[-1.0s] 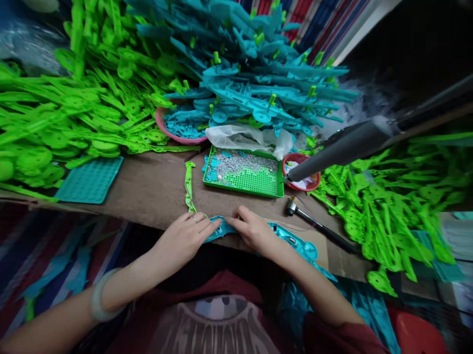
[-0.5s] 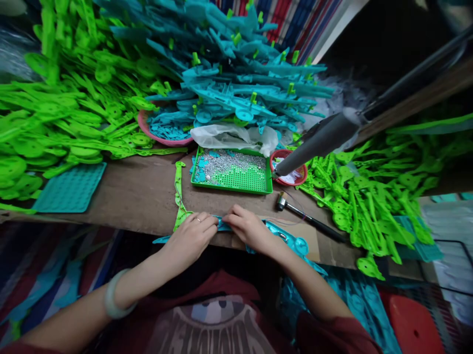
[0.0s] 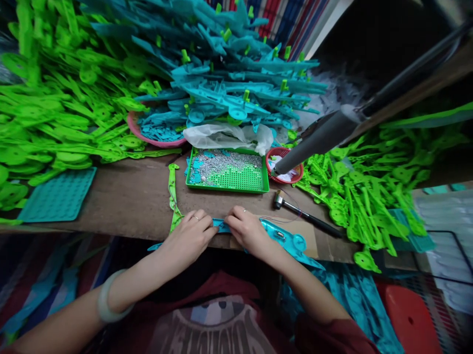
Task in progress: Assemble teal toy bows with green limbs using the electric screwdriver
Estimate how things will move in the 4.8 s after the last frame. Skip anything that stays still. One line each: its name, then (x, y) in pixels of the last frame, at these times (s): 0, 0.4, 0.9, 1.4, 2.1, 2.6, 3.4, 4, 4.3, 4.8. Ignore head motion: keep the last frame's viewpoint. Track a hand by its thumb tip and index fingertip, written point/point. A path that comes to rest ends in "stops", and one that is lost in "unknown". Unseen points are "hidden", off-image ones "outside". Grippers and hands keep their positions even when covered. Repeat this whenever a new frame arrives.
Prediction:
teal toy bow body: (236, 230) (241, 230) (253, 227) stops
clear plastic blade insert: hidden hidden hidden hidden (74, 222) (140, 200) (136, 212) stops
right hand: (227, 223)/(226, 227) (227, 230)/(227, 231) (325, 118)/(328, 114) (373, 99)/(377, 98) (179, 265)/(174, 212) (183, 265)/(179, 215) (192, 259)/(176, 232) (187, 240)/(180, 231) unknown

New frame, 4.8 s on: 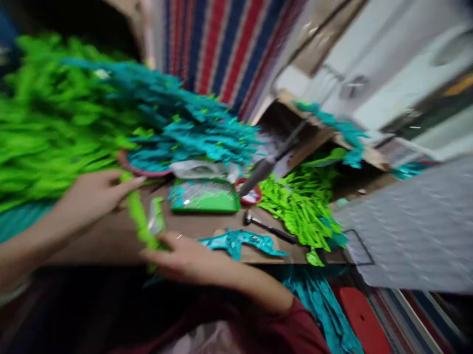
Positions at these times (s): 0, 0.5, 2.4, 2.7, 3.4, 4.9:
green limb cover half: (140, 221) (158, 234) hidden (156, 221) stops
left hand: (149, 175)/(140, 185) (162, 291)/(158, 253) unknown
right hand: (152, 266)/(160, 232) (162, 271)/(151, 253) (289, 218)/(283, 223) (276, 223)/(272, 222) (265, 218)/(264, 217) (266, 191)/(267, 182)

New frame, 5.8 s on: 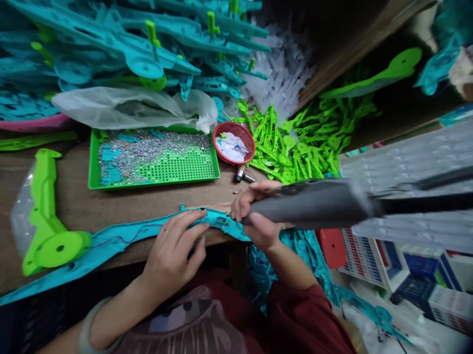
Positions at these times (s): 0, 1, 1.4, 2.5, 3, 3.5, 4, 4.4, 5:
grey electric screwdriver: (310, 205) (228, 75) stops
left hand: (202, 236)/(210, 225) (222, 220)/(221, 220) (212, 230)/(217, 223) (211, 233)/(215, 225) (204, 219)/(206, 215) (193, 217)/(199, 212) stops
right hand: (249, 216)/(255, 189) (229, 221)/(220, 218) (225, 220)/(221, 219) (231, 223)/(224, 221) (221, 220)/(219, 217) (208, 215)/(208, 213) (206, 213)/(201, 213) (222, 210)/(222, 209) (224, 222)/(225, 224)

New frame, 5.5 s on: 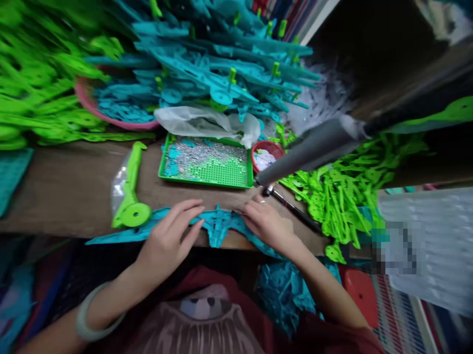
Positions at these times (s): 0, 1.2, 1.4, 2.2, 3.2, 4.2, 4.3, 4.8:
grey electric screwdriver: (314, 149) (254, 129) (238, 141) (287, 173) hidden (243, 132) (249, 143) (250, 137)
left hand: (196, 220)/(203, 209) (161, 237)/(173, 221) (173, 243)/(183, 229) (170, 251)/(178, 220) (156, 227)/(172, 222) (163, 249)/(184, 233) (164, 251)/(182, 234) (162, 251)/(177, 243)
right hand: (242, 217)/(237, 216) (220, 133)/(215, 123) (194, 144)/(205, 128) (166, 205)/(170, 176) unknown

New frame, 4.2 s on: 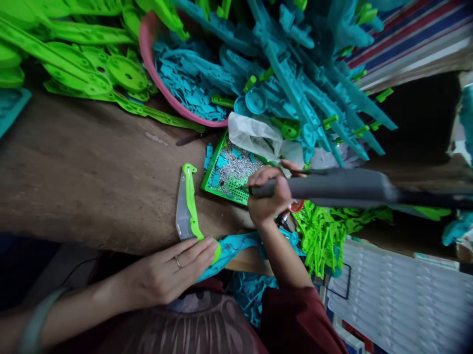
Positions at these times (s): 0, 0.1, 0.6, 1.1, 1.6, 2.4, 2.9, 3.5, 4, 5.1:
grey electric screwdriver: (325, 187) (363, 229) (334, 198) (319, 181) (357, 193) (336, 183) (312, 173) (318, 174) hidden (348, 211)
left hand: (194, 274)/(216, 257) (194, 276)/(215, 259) (191, 275)/(205, 266) (193, 273)/(214, 258) (197, 260)/(218, 247) (249, 210)/(252, 185) (220, 255)/(232, 239) (195, 271)/(213, 256) (198, 284)/(213, 262) (215, 284)/(241, 262)
right hand: (283, 181)/(289, 169) (291, 207)/(297, 183) unknown

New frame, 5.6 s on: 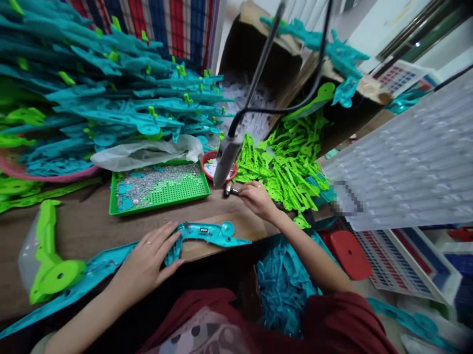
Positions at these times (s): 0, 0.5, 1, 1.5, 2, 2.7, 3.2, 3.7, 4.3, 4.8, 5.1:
thin red LED wire: hidden hidden (230, 179) (268, 213) (281, 222) (246, 203) (265, 206) hidden hidden hidden hidden
green limb base half: hidden hidden hidden hidden hidden hidden hidden hidden (221, 215) (117, 237) (119, 235)
left hand: (180, 258)/(182, 234) (169, 260)/(176, 237) (169, 259)/(176, 236) (166, 262)/(174, 236) (174, 257)/(181, 230) (234, 209)/(234, 211) (256, 207)/(259, 202) (288, 169)/(284, 161) (223, 257)/(209, 254) (56, 289)/(61, 238) (91, 267)/(107, 219)
right hand: (243, 198)/(240, 201) (238, 198)/(236, 200) (230, 170)/(229, 174) (285, 201)/(284, 203) (295, 203)/(290, 202) (256, 202)/(253, 190) unknown

